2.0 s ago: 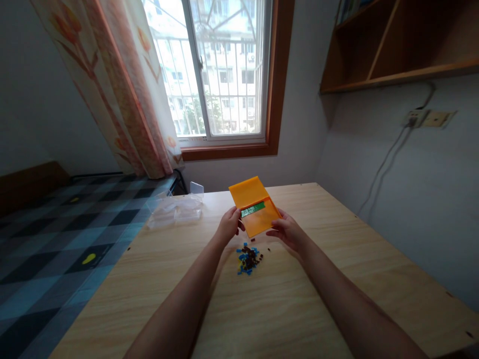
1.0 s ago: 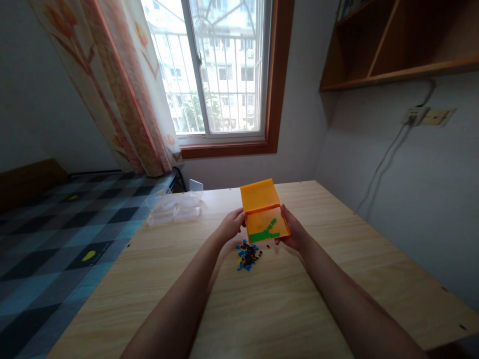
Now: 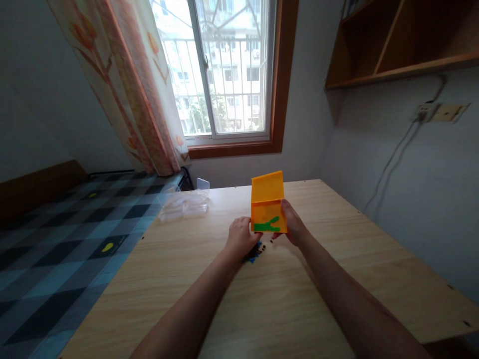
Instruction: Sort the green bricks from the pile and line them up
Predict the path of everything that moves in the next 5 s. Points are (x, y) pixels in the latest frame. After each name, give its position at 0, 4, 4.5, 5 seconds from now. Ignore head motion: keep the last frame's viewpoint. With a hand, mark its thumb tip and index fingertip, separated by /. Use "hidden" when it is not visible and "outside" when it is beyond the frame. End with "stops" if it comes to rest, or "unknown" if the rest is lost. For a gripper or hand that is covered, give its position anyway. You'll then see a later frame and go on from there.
orange plastic box with hinged lid: (269, 206) (243, 224) (278, 199) (269, 204)
right hand: (280, 200)/(272, 203) (257, 213)/(251, 206) (296, 186)/(280, 191) (284, 190)/(268, 197)

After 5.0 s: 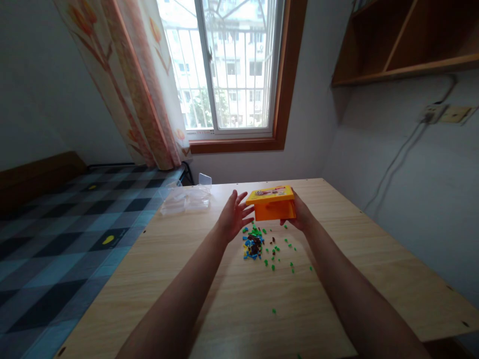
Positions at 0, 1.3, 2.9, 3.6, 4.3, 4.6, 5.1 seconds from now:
orange plastic box with hinged lid: (272, 201) (166, 234) (172, 230) stops
left hand: (237, 191)/(249, 193) (154, 226)/(148, 227) (283, 326)/(288, 321) outside/(307, 308) (273, 277)/(272, 242) (252, 250)/(246, 227) (257, 228)/(254, 218)
right hand: (288, 188)/(271, 194) (297, 185)/(284, 175) unknown

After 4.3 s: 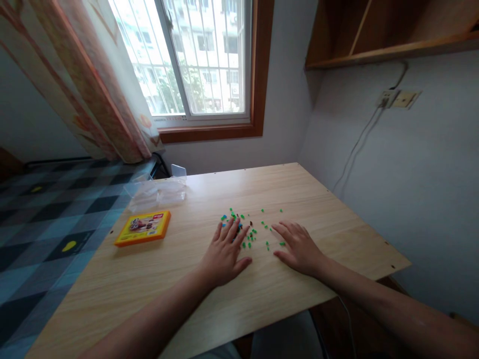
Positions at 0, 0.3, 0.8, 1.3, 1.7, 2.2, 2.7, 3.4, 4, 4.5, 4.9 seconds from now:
pile of small colored bricks: (237, 225) (237, 225) (234, 231) (235, 232) (235, 232) (236, 231) (234, 232) (244, 230) (245, 232) stops
left hand: (250, 259)/(248, 228) (230, 238)/(223, 216) (234, 216)/(232, 207) (234, 220)/(237, 211) (238, 220)/(239, 211) (236, 234)/(233, 214) (236, 251)/(231, 217) (251, 240)/(247, 215) (252, 239)/(255, 228) (245, 237)/(248, 232) (246, 234)/(250, 232)
right hand: (276, 252)/(272, 230) (269, 252)/(269, 220) (248, 236)/(247, 207) (251, 219)/(250, 202) (248, 246)/(252, 218) (242, 251)/(245, 218) (235, 247)/(233, 214) (256, 204)/(254, 194) (271, 196)/(265, 189) (255, 207)/(251, 204) (254, 205)/(250, 206)

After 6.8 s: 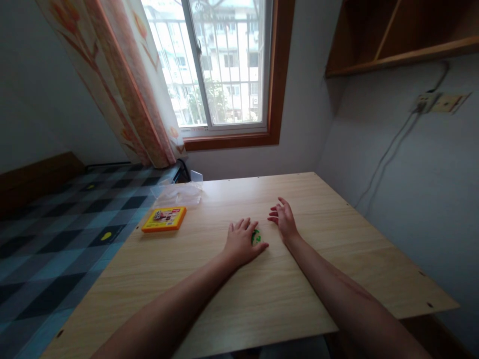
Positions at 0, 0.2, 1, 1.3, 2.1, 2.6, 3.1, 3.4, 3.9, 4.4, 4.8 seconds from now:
left hand: (266, 244)/(259, 223) (269, 242)/(264, 229) (260, 234)/(261, 235) (257, 234)/(261, 236) (236, 222)/(243, 218) (260, 240)/(261, 231) (258, 236)/(261, 238) (257, 235)/(262, 235) (247, 224)/(251, 220) (264, 245)/(267, 234) (250, 226)/(255, 224)
right hand: (276, 205)/(277, 198) (274, 205)/(274, 200) (271, 207)/(267, 205) (266, 210)/(262, 206) (266, 210)/(262, 205) (271, 208)/(266, 206) (270, 208)/(262, 214) (270, 208)/(262, 215) (272, 208)/(264, 214) (275, 206)/(267, 213) (269, 210)/(262, 215)

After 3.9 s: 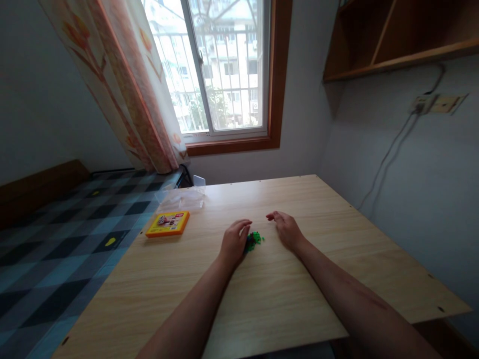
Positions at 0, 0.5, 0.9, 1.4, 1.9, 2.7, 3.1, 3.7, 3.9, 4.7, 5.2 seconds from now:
pile of small colored bricks: (253, 241) (259, 244) (258, 242) (248, 248) (216, 263) (143, 268) (151, 259) stops
left hand: (249, 227)/(253, 223) (268, 248)/(270, 238) (252, 229)/(258, 227) (186, 235)/(198, 233) (63, 272)/(88, 268) unknown
right hand: (274, 211)/(267, 217) (277, 209)/(269, 216) (272, 213)/(264, 218) (248, 260)/(240, 235) (209, 279)/(201, 265) (135, 279)/(133, 261) (221, 268)/(219, 242) (250, 225)/(254, 212) (251, 223)/(254, 212) (256, 226)/(247, 221) (264, 228)/(261, 226)

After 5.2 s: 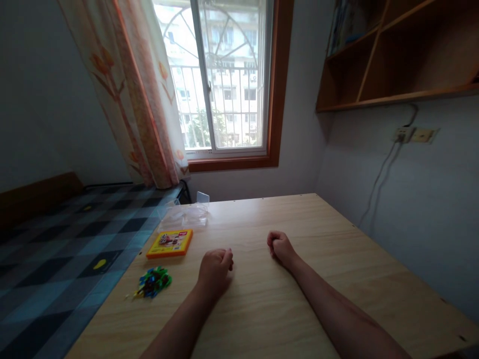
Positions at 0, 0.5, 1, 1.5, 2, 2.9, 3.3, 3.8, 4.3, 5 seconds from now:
pile of small colored bricks: (153, 282) (153, 282) (153, 282) (153, 282) (153, 282) (153, 282) (153, 282) (153, 282) (160, 281) (173, 278)
left hand: (230, 249)/(231, 270) (226, 252)/(231, 250) (225, 262)/(231, 263) (228, 254)/(235, 255) (230, 259)/(236, 263) (236, 251)/(234, 271) (226, 250)/(226, 270) (134, 284)/(142, 274) (155, 286)/(161, 269) (179, 277)/(182, 265)
right hand: (273, 248)/(269, 245) (270, 248)/(268, 247) (278, 223)/(275, 241) (280, 223)/(270, 232) (279, 223)/(270, 232) unknown

